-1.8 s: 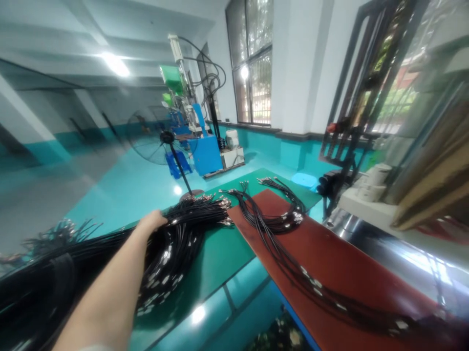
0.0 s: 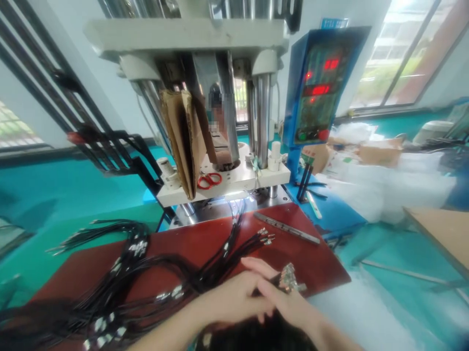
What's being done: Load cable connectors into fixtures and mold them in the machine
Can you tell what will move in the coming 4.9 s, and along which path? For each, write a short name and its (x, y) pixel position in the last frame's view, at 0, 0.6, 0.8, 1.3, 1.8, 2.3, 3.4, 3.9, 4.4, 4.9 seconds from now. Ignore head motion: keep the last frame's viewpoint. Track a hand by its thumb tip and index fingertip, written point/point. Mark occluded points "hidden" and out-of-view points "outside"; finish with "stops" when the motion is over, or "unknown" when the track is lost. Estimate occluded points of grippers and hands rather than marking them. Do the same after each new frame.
black cable bundle with metal connectors: (191, 283) (200, 269) (199, 266) (196, 266) (197, 266) (195, 266) (195, 264) (196, 264) (195, 264) (193, 261)
metal fixture bar: (287, 228) (287, 228) (287, 228) (286, 234) (287, 239) (280, 237) (283, 237) (284, 239) (286, 239) (281, 241)
left hand: (273, 304)/(275, 310) (291, 257)/(289, 265) (287, 249)/(284, 251) (280, 241)/(280, 251) (286, 261)/(284, 261) (284, 262)/(284, 263) (286, 250)/(281, 254) (286, 251)/(281, 254) (274, 237)/(275, 244) (279, 251)/(276, 254)
right hand: (263, 278)/(249, 262) (269, 239)/(258, 228) (279, 226)/(269, 222) (306, 252)/(301, 250) (295, 241)/(286, 233) (287, 245)/(283, 235) (290, 246)/(285, 235) (289, 246)/(284, 236) (291, 245)/(286, 235) (288, 250)/(282, 238)

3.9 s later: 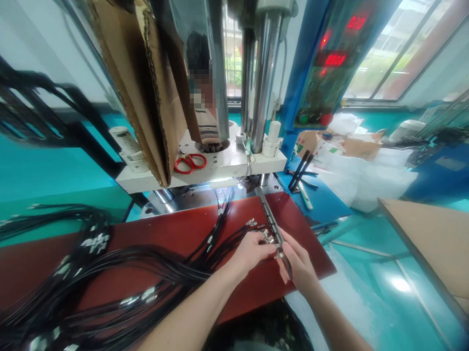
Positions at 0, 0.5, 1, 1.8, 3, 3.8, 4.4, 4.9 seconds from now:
black cable bundle with metal connectors: (172, 265) (172, 264) (169, 262) (165, 260) stops
left hand: (279, 247)/(272, 250) (267, 232)/(266, 238) (271, 247)/(268, 250) (259, 228)/(257, 231) (263, 231)/(260, 241) (261, 224)/(257, 233) (258, 223)/(259, 233) (261, 228)/(252, 234)
right hand: (283, 241)/(275, 228) (285, 241)/(277, 227) (281, 245)/(273, 230) (282, 245)/(275, 231) (274, 247)/(268, 232) (281, 247)/(274, 232) stops

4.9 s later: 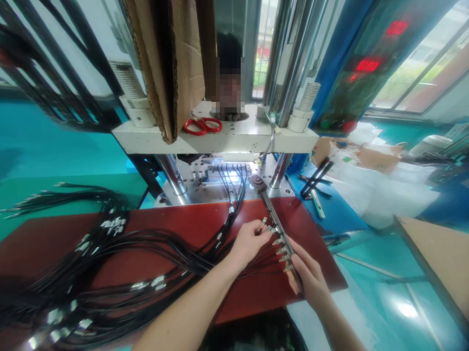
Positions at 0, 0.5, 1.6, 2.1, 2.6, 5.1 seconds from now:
black cable bundle with metal connectors: (221, 237) (221, 237) (221, 237) (221, 237) (221, 237) (251, 207)
left hand: (272, 232)/(263, 237) (266, 224)/(264, 237) (268, 223)/(262, 235) (263, 218)/(257, 229) (266, 224)/(262, 236) (247, 179)/(255, 184)
right hand: (292, 254)/(284, 239) (290, 254)/(281, 238) (288, 256)/(279, 239) (289, 255)/(282, 240) (290, 271)/(284, 248) unknown

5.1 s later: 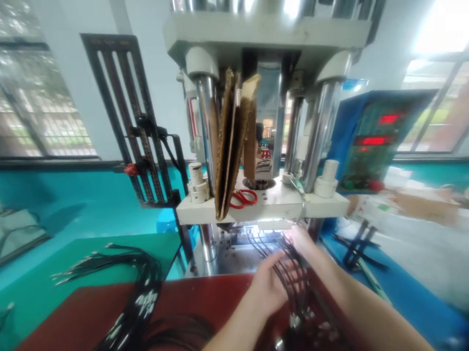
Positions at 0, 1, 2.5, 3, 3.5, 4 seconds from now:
black cable bundle with metal connectors: (292, 288) outside (324, 333) (325, 328) (324, 329) outside
metal fixture bar: hidden (386, 318) (376, 331) (357, 320) outside (350, 315)
clear plastic molding runner: hidden (383, 320) (369, 334) (354, 325) (395, 316) outside
left hand: (282, 250)/(291, 255) (383, 342)/outside (330, 281)/(335, 296) (330, 282)/(336, 296) (331, 282)/(336, 297) outside

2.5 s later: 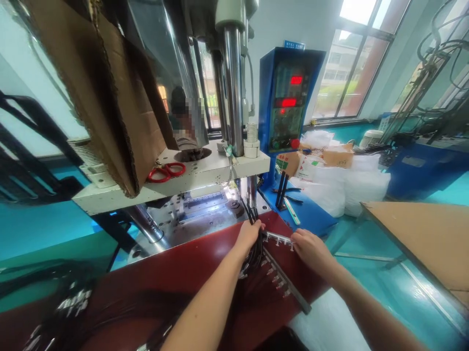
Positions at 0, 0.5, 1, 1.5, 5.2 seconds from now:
black cable bundle with metal connectors: (253, 253) (255, 250) (252, 251) (273, 254) hidden
metal fixture bar: (282, 239) (275, 237) (291, 245) (263, 236) hidden
clear plastic molding runner: (282, 243) (276, 242) (292, 227) (309, 254) hidden
left hand: (261, 220)/(263, 229) (261, 221)/(264, 228) (260, 220)/(263, 229) (294, 242)/(293, 252) unknown
right hand: (297, 241)/(295, 248) (292, 239)/(287, 240) (305, 238)/(311, 237) (323, 266)/(329, 269) unknown

